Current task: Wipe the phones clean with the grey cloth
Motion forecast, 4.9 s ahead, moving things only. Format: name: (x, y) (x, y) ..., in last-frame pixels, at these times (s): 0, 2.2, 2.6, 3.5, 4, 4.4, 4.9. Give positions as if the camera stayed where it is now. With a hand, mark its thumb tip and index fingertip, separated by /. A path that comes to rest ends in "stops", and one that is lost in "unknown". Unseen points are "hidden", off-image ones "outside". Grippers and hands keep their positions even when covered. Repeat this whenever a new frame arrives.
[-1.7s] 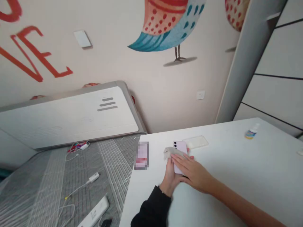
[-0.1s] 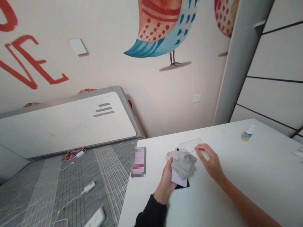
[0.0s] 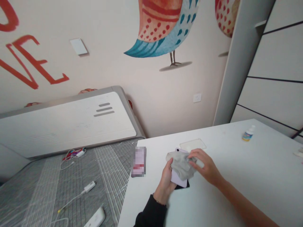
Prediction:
lilac smartphone: (180, 169) (179, 153) (186, 151) (176, 157) (170, 155) (172, 153) (173, 150)
grey cleaning cloth: (181, 164) (182, 147) (176, 147) (184, 148) (164, 153) (165, 150) (166, 151)
right hand: (190, 159)/(189, 156) (173, 156)/(169, 146) (185, 146)/(180, 148) (189, 144)/(184, 141) (169, 166)/(169, 151) (171, 167)/(172, 147) (176, 160)/(174, 147)

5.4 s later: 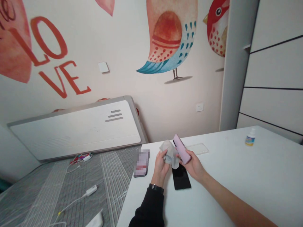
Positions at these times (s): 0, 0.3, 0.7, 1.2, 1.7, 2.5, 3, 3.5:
lilac smartphone: (182, 149) (183, 147) (175, 151) (179, 150) (178, 151) (184, 149) (184, 149) (176, 159)
grey cleaning cloth: (170, 154) (162, 147) (165, 149) (167, 152) (170, 154) (176, 158) (178, 159) (172, 158)
left hand: (162, 145)/(165, 144) (155, 144)/(159, 140) (153, 146)/(166, 141) (159, 146)/(165, 141) (170, 151)/(169, 141) (173, 150)/(175, 151) (176, 152)/(177, 153) (174, 149)/(176, 149)
right hand: (185, 149)/(179, 146) (187, 147)/(178, 144) (175, 163)/(175, 145) (179, 159)/(178, 143) (179, 153)/(179, 142) (182, 150)/(185, 148) (182, 151)/(185, 148) (176, 160)/(176, 154)

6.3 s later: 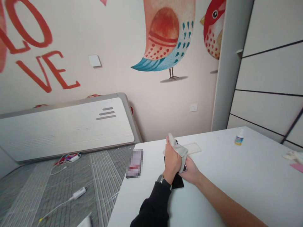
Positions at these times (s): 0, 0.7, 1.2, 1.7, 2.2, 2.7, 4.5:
lilac smartphone: (180, 158) (178, 152) (179, 155) (179, 155) (178, 154) (177, 155) (175, 161)
grey cleaning cloth: hidden (187, 160) (184, 153) (182, 150) (183, 153) (182, 153) (166, 152)
right hand: (179, 149)/(169, 150) (184, 147)/(175, 145) (182, 149)/(174, 148) (183, 150)/(176, 146) (184, 151)/(178, 145) (183, 151)/(176, 146) (176, 151)/(170, 151)

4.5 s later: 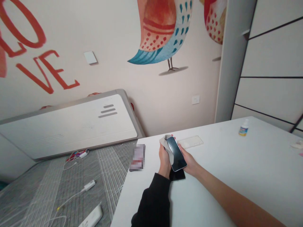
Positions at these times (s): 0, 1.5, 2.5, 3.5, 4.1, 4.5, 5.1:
lilac smartphone: (176, 154) (176, 146) (185, 142) (176, 150) (175, 143) (171, 143) (178, 144)
grey cleaning cloth: (167, 146) (175, 152) (164, 146) (166, 150) (173, 150) (170, 149) (174, 150)
left hand: (163, 138)/(171, 137) (171, 141)/(174, 141) (157, 139)/(163, 136) (164, 140)/(167, 139) (169, 140)/(171, 139) (165, 139)/(167, 138) (174, 142)/(174, 142)
right hand: (177, 144)/(171, 144) (176, 145)/(177, 135) (188, 137)/(177, 141) (181, 157)/(172, 141) (177, 149)/(170, 136) (173, 148)/(171, 135) (178, 142)/(179, 143)

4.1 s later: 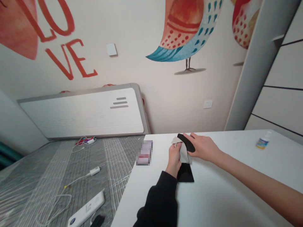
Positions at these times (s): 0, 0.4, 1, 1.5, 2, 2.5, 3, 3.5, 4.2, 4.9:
lilac smartphone: (187, 144) (182, 143) (190, 146) (191, 145) (191, 148) (190, 148) (194, 160) (187, 150) (187, 149) (198, 155)
grey cleaning cloth: (182, 151) (179, 150) (183, 151) (179, 148) (179, 146) (182, 151) (190, 152) (174, 147) (176, 143) (189, 152)
left hand: (179, 140)/(181, 140) (175, 139)/(177, 138) (184, 143)/(184, 144) (182, 142)/(183, 143) (177, 140)/(178, 140) (182, 142)/(183, 143) (189, 145)/(189, 148) (176, 140)/(177, 141) (177, 138)/(180, 141) (189, 149)/(189, 150)
right hand: (188, 151)/(182, 136) (184, 150)/(182, 136) (191, 143)/(190, 145) (196, 146)/(194, 144) (195, 147)/(191, 147) (190, 153)/(186, 151) (198, 144)/(199, 151) (192, 152)/(189, 151) (190, 154)/(185, 158) (203, 141)/(201, 146)

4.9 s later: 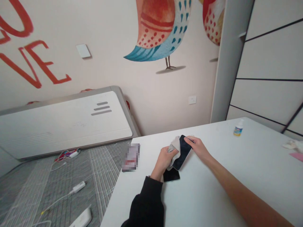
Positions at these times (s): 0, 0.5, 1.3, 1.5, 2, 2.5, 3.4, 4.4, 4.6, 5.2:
lilac smartphone: (182, 152) (170, 153) (179, 142) (179, 141) (176, 140) (174, 145) (173, 150) (180, 144) (174, 140) (172, 149)
grey cleaning cloth: (174, 150) (158, 142) (170, 140) (168, 141) (162, 141) (164, 141) (164, 147) (168, 151) (163, 148) (163, 147)
left hand: (174, 147)/(175, 148) (160, 139)/(162, 139) (172, 144)/(171, 146) (169, 143)/(168, 145) (164, 140)/(165, 141) (165, 140)/(167, 142) (163, 140)/(164, 140) (170, 143)/(171, 145) (164, 140)/(165, 141) (163, 140)/(164, 140)
right hand: (184, 137)/(184, 142) (174, 153)/(173, 145) (180, 141)/(179, 139) (182, 138)/(181, 138) (181, 141)/(181, 139) (176, 153)/(175, 143) (173, 158)/(173, 151) (187, 136)/(185, 142) (182, 141)/(180, 141) (174, 152)/(173, 151)

